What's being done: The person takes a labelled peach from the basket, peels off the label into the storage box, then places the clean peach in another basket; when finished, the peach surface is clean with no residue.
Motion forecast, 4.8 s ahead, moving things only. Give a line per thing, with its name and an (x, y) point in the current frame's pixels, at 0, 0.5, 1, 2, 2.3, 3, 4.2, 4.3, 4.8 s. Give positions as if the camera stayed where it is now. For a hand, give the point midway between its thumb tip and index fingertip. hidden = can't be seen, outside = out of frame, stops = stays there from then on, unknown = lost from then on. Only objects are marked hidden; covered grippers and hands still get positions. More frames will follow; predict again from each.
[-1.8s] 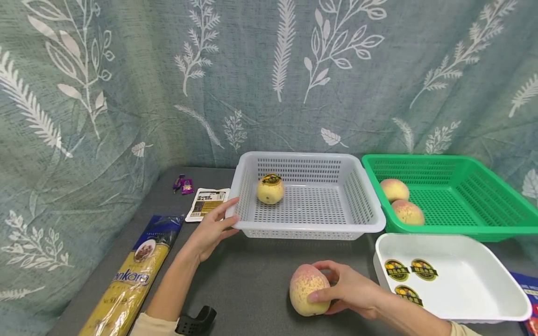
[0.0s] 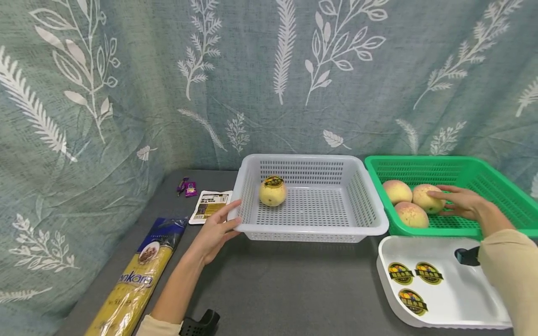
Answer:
yellow-pink peach: (272, 192) (272, 192) (272, 192) (272, 192) (272, 192) (270, 193) (305, 241) (306, 255) (310, 286)
black and gold fruit label: (273, 181) (273, 181) (273, 181) (273, 181) (273, 181) (269, 183) (314, 234) (314, 248) (316, 279)

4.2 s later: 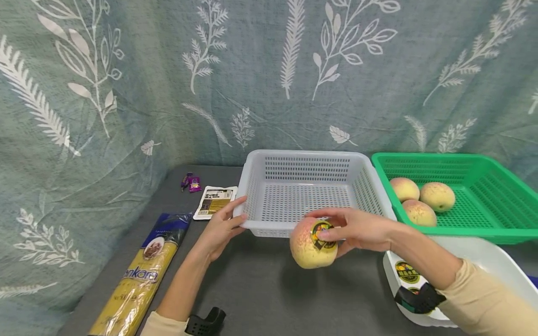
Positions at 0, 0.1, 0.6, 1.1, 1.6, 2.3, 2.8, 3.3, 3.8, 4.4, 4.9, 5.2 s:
yellow-pink peach: (314, 243) (314, 257) (318, 288) stops
black and gold fruit label: (324, 236) (323, 250) (324, 281) (324, 280) (325, 279) (324, 276) (404, 256) (452, 295) (452, 298) stops
left hand: (237, 205) (237, 205) (228, 195) (296, 249) (308, 277) (307, 275) (306, 276) (307, 275) (306, 275) (306, 277) (306, 276) (284, 235)
right hand: (300, 224) (300, 237) (302, 268) (306, 266) (313, 254) (314, 262) (393, 247) (437, 286) unknown

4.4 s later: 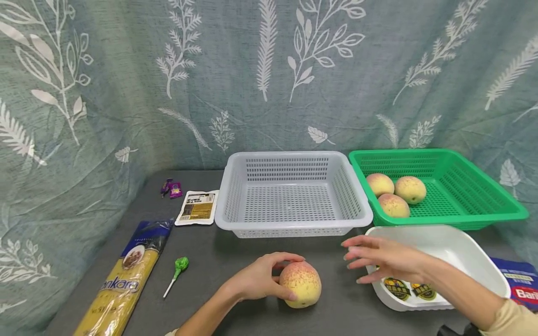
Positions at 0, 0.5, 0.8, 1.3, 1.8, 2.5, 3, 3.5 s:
yellow-pink peach: (300, 285) (300, 285) (301, 284) (302, 284) (303, 284) (407, 187) (433, 200) (425, 207)
left hand: (289, 274) (289, 274) (265, 235) (204, 198) (218, 204) stops
right hand: (335, 244) (290, 266) (290, 267) (291, 268) (293, 268) (397, 179) (421, 189) (412, 199)

